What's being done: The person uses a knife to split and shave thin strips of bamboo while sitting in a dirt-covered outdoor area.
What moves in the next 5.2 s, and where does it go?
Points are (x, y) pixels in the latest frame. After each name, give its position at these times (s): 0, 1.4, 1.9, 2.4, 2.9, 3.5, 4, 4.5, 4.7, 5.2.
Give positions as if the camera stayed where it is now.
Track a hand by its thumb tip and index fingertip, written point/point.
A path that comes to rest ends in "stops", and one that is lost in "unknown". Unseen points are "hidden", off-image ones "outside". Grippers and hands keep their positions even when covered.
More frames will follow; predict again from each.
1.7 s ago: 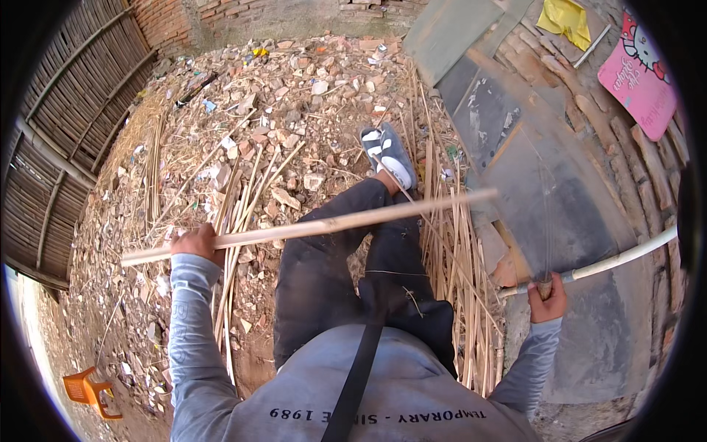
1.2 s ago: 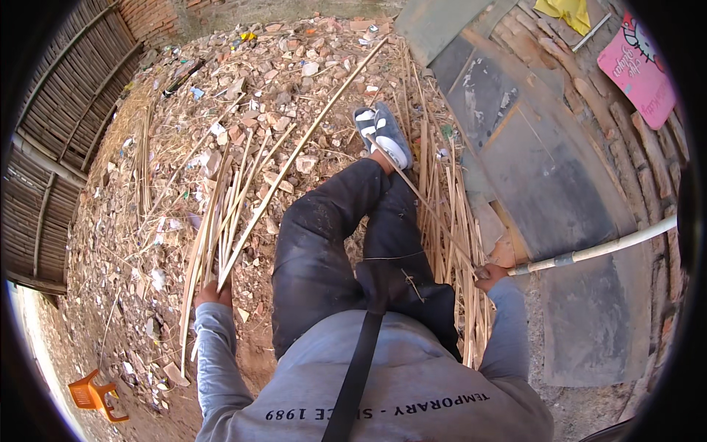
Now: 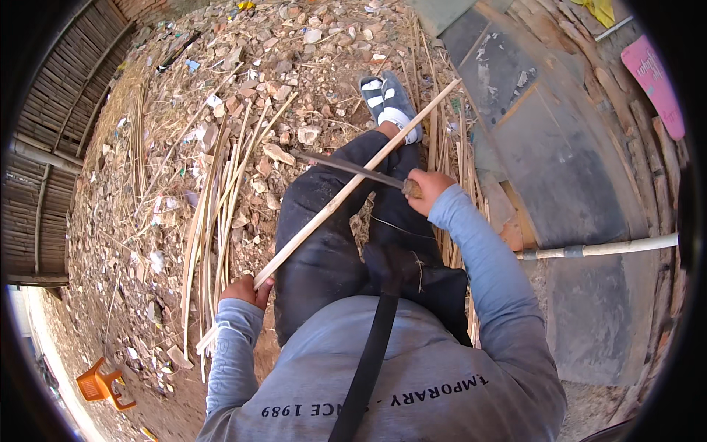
long knife with wooden handle: (362, 171) (374, 160) (377, 168) (400, 156) (419, 149) (390, 163) (384, 170) (417, 152) (392, 155) (417, 135)
left hand: (272, 280)/(251, 291) (266, 272)/(251, 278) (265, 271)/(250, 277) (266, 268)/(251, 273) (266, 267)/(247, 269) (262, 271)/(246, 273) (262, 269)/(246, 272) (262, 265)/(246, 268) (259, 269)/(246, 273) (261, 268)/(245, 275)
right hand: (409, 197)/(414, 181) (422, 183)/(426, 174) (429, 190)/(431, 179) (428, 181)/(430, 172) (437, 185)/(440, 178) (430, 192)/(432, 183) (426, 190)/(431, 179) (431, 185)/(433, 176) (420, 186)/(422, 176) (444, 176)/(451, 168)

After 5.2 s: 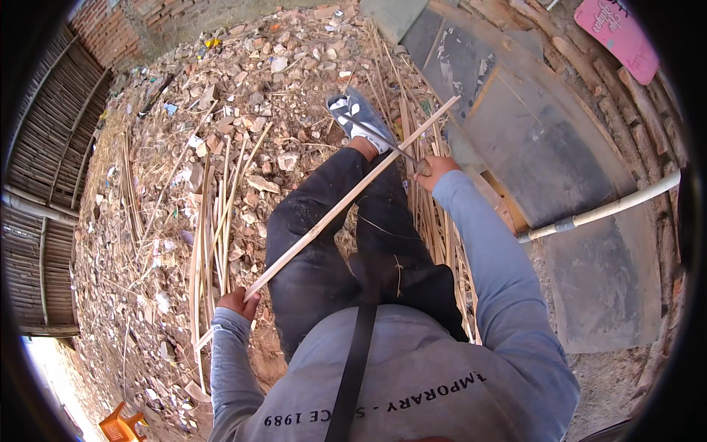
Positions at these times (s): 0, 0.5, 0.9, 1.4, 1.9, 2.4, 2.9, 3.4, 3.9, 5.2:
long bamboo strip: (324, 222) (327, 237) (327, 238) (331, 237) (331, 238) (333, 235) (335, 239) (336, 236) (358, 227) (336, 243)
long knife with wooden handle: (387, 144) (360, 186) (351, 185) (397, 158) (395, 163) (379, 176) (442, 157) (429, 158) (412, 171) (426, 169)
left hand: (259, 294)/(246, 302) (265, 300)/(254, 308) (268, 301)/(255, 308) (269, 300)/(254, 307) (267, 299)/(251, 304) (266, 298)/(251, 303) (264, 297)/(247, 300) (266, 298)/(248, 299) (268, 299)/(262, 299) (271, 291)/(258, 296)
right hand: (420, 178)/(425, 169) (406, 206)/(408, 196) (401, 201)/(403, 191) (418, 190)/(422, 180) (422, 194)/(425, 183) (426, 196)/(429, 185) (439, 195)/(444, 185) (435, 190)/(439, 182) (432, 203)/(438, 195) (432, 200)/(436, 193)

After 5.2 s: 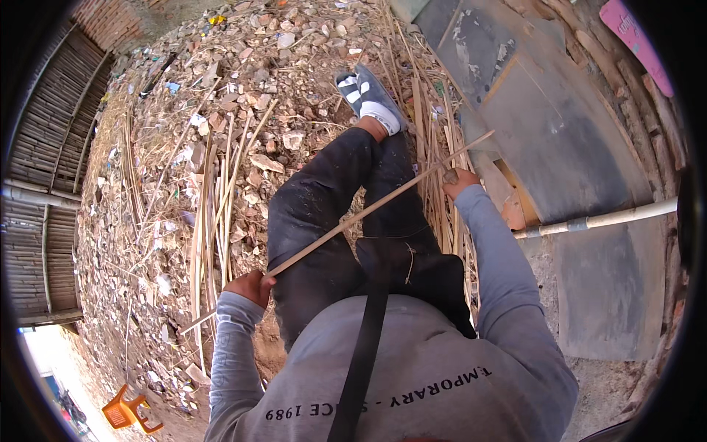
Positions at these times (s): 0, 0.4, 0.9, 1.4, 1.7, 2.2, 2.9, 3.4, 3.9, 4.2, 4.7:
long knife with wooden handle: (435, 152) (402, 162) (392, 171) (419, 153) (383, 158) (436, 147) (389, 160) (360, 177) (378, 165) (379, 162) (426, 145)
right hand: (441, 186)/(445, 178) (434, 201)/(438, 193) (435, 204)/(438, 197) (431, 187)/(433, 178) (427, 189)/(430, 178) (441, 178)/(447, 169) (426, 195)/(430, 188) (416, 199)/(421, 187) (422, 198)/(424, 184) (425, 192)/(430, 181) (431, 179)/(436, 167)

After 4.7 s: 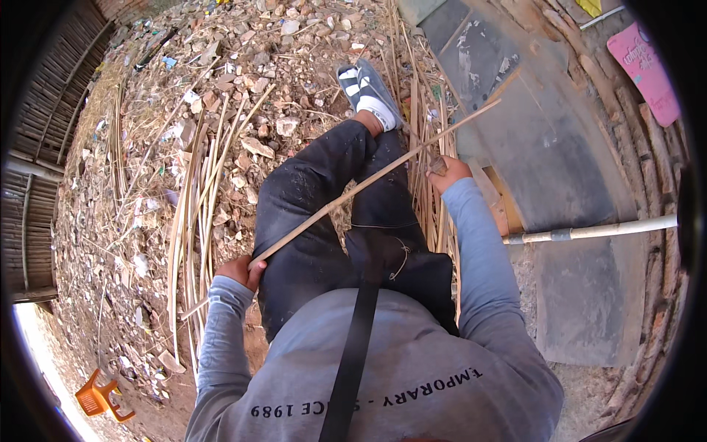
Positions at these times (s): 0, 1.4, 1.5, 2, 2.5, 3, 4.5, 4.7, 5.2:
long bamboo strip: (333, 206) (333, 207) (334, 206) (341, 182) (348, 191) (341, 195) (332, 205) stops
long knife with wooden handle: (422, 144) (401, 152) (439, 138) (368, 164) (362, 170) (349, 172) (411, 131) (404, 141) (417, 137)
right hand: (424, 176)/(430, 166) (425, 183)/(429, 170) (431, 173)/(436, 164) (417, 207)/(422, 192) (421, 196)/(431, 182) (411, 182)/(418, 172) (433, 165)/(437, 156) (428, 172)/(432, 163) (434, 162)/(438, 156)

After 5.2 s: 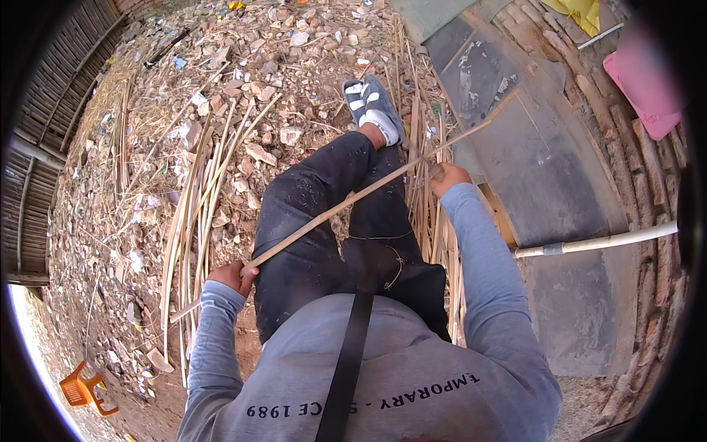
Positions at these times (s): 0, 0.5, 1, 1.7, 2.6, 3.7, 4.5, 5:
long knife with wooden handle: (418, 152) (381, 156) (427, 153) (423, 155) (379, 160) (379, 163) (358, 172) (410, 158)
right hand: (433, 178)/(437, 172) (415, 185)/(419, 177) (428, 182)/(433, 173) (438, 182)/(441, 174) (418, 190)/(423, 181) (418, 196)/(424, 179) (405, 196)/(409, 189) (421, 187)/(426, 176)

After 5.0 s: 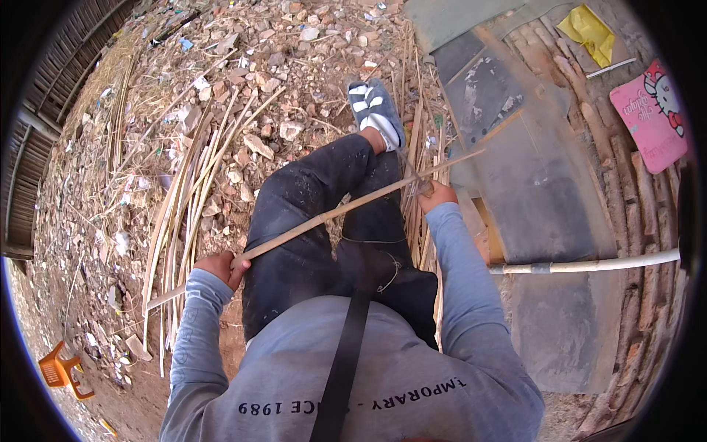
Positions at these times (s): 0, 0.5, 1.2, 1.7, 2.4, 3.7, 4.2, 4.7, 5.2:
long bamboo strip: (324, 218) (326, 217) (326, 209) (332, 200) (316, 113) (309, 110) (318, 117) (298, 133) (278, 179)
long knife with wooden handle: (410, 166) (437, 164) (442, 151) (440, 156) (454, 222) (487, 230) (475, 171) (374, 119) (417, 68)
left hand: (249, 261)/(227, 268) (247, 262)/(228, 268) (247, 260)/(232, 267) (244, 267)/(234, 274) (207, 281)/(209, 288) (220, 258)/(232, 265) (223, 258)/(229, 267) (219, 270)/(221, 277) (246, 218)/(241, 231)
right hand: (418, 196)/(424, 185) (433, 194)/(437, 186) (433, 183)/(438, 176) (430, 196)/(437, 189) (429, 268)/(433, 266) (447, 297)/(450, 297) (452, 257)/(459, 253) (402, 204)/(410, 177) (418, 132)/(419, 114)

